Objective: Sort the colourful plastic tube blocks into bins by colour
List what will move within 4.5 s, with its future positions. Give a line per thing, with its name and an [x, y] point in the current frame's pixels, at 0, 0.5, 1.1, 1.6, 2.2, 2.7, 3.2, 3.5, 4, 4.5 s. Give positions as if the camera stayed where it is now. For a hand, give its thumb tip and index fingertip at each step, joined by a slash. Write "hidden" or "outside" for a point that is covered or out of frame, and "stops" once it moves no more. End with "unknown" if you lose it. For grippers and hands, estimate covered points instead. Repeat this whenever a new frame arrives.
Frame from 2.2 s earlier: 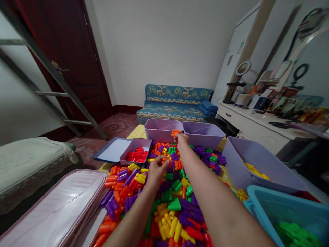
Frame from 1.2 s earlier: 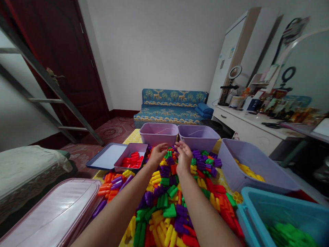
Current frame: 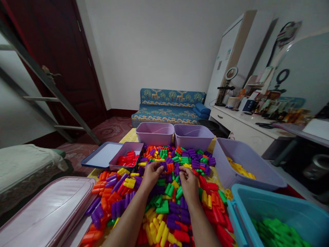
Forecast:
purple tube block: [162, 166] [169, 169] [171, 162] hidden hidden hidden hidden hidden hidden hidden
green tube block: hidden hidden hidden hidden hidden hidden hidden [171, 181] [173, 174] [263, 182]
left hand: [165, 166]/[165, 163] [170, 171]/[169, 168] [170, 163]/[170, 160] [173, 149]/[174, 144] [168, 174]/[172, 169] [165, 166]/[164, 159] [162, 176]/[164, 172] [157, 184]/[160, 180] [160, 186]/[163, 179] [160, 184]/[163, 178]
right hand: [181, 172]/[179, 167] [172, 173]/[171, 167] [170, 166]/[170, 164] [185, 144]/[188, 140] [177, 175]/[174, 166] [175, 177]/[173, 166] [182, 171]/[179, 166] [176, 180]/[174, 176] [174, 177]/[173, 176] [258, 175]/[251, 163]

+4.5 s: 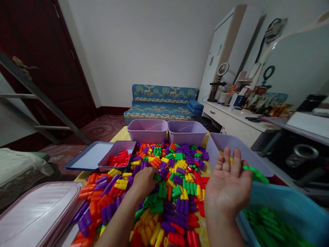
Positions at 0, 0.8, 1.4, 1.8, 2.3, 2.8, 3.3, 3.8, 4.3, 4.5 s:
orange tube block: [155, 163] [158, 165] [161, 168] [163, 166] [162, 169] [170, 130] hidden hidden hidden hidden
left hand: [155, 182]/[157, 175] [153, 171]/[159, 163] [161, 171]/[158, 168] [164, 166]/[158, 163] [162, 165]/[161, 167] [160, 167]/[160, 169] [141, 163]/[142, 162] [132, 180]/[120, 170] [174, 176]/[170, 162] [156, 170]/[158, 165]
right hand: [250, 168]/[243, 156] [166, 169]/[164, 166] [165, 171]/[163, 165] [164, 170]/[165, 162] [167, 168]/[165, 162] [166, 138]/[175, 128] [156, 179]/[152, 176] [140, 212]/[147, 181] [171, 184]/[171, 169] [170, 182]/[172, 170]

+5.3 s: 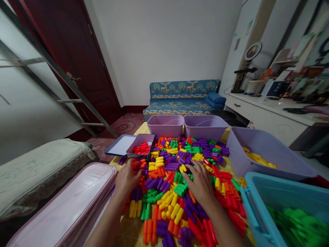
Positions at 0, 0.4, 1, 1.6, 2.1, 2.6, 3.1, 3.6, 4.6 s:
pile of colourful tube blocks: [176, 184] [177, 183] [181, 182] [183, 181] [185, 182] [186, 182] [186, 181] [186, 181] [185, 176]
left hand: [140, 169]/[135, 160] [156, 170]/[152, 159] [153, 169]/[154, 160] [157, 170]/[159, 156] [130, 216]/[134, 192] [146, 217]/[152, 190] [178, 162]/[181, 151] [171, 160]/[171, 153] [171, 168]/[178, 153]
right hand: [184, 172]/[185, 165] [184, 172]/[185, 165] [187, 173]/[188, 165] [185, 172]/[188, 165] [185, 173]/[188, 165] [185, 172]/[187, 165] outside/[187, 202] [185, 172]/[183, 160] [179, 165]/[176, 157]

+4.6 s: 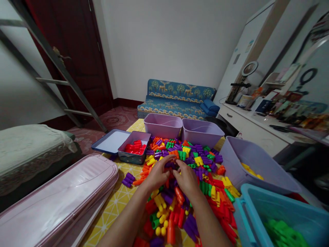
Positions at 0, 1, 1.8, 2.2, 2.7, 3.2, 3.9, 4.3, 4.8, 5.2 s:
purple tube block: [174, 165] [192, 131] hidden hidden hidden hidden hidden hidden hidden hidden
green tube block: hidden [181, 156] [181, 156] [181, 156] [181, 159] [260, 175] hidden hidden hidden hidden
yellow tube block: hidden hidden hidden hidden hidden hidden [175, 159] [171, 160] [190, 148] [243, 151]
left hand: [167, 173]/[176, 157] [167, 163]/[169, 158] [183, 137]/[184, 131] [171, 165]/[174, 154] [172, 167]/[174, 162] [172, 166]/[174, 161] [177, 179]/[185, 171] [172, 162]/[172, 157] [193, 150]/[192, 149] [239, 156]/[239, 147]
right hand: [175, 170]/[172, 161] [192, 130]/[193, 129] [195, 134]/[198, 130] [187, 157]/[186, 151] [181, 162]/[180, 154] [257, 171]/[248, 165] [194, 166]/[190, 164] [195, 166]/[191, 165] [196, 165]/[191, 165] [198, 170]/[193, 170]

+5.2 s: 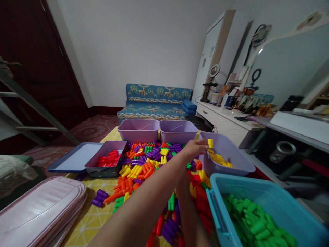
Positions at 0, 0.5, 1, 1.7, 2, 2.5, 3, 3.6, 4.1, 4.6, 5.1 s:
yellow tube block: hidden hidden [152, 169] [152, 169] [151, 168] [149, 165] [196, 143] hidden hidden hidden hidden
purple tube block: hidden hidden hidden hidden hidden hidden hidden hidden [159, 162] [153, 162] [153, 158]
left hand: [208, 149]/[208, 141] [156, 163]/[159, 159] [151, 172]/[156, 162] [149, 177]/[153, 165] [147, 173]/[151, 167] [150, 167]/[151, 164] [135, 149]/[144, 149] [152, 177]/[156, 163] [150, 169]/[155, 159] [154, 167]/[155, 163] [153, 163]/[152, 155]
right hand: [176, 170]/[172, 170] [172, 166]/[169, 166] [172, 165]/[169, 166] [168, 166]/[165, 163] [163, 169]/[159, 161] [151, 169]/[149, 163] [189, 145]/[189, 142] [163, 165]/[162, 161] [159, 163]/[160, 157] [155, 165]/[154, 163] [155, 163]/[156, 152]

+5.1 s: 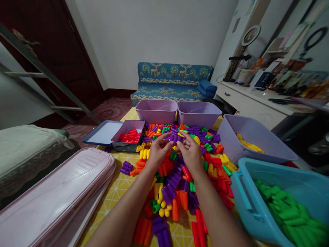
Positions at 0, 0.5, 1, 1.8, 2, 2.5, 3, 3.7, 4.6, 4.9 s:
purple tube block: [175, 138] [189, 107] hidden hidden hidden hidden hidden hidden hidden hidden
red tube block: hidden hidden hidden hidden hidden [175, 160] [169, 141] hidden hidden hidden
left hand: [175, 142]/[172, 134] [179, 109]/[179, 110] [168, 150]/[172, 141] [164, 149]/[166, 142] [163, 168]/[168, 155] [180, 165]/[187, 153] [174, 141]/[170, 142] [154, 131]/[152, 136] [163, 142]/[163, 137] [166, 152]/[168, 148]
right hand: [178, 142]/[178, 132] [189, 109]/[194, 106] [179, 146]/[178, 141] [177, 146]/[176, 143] [177, 146]/[175, 144] [193, 136]/[191, 135] [185, 135]/[181, 134] [182, 142]/[181, 141] [179, 143]/[179, 143] [178, 144]/[178, 143]

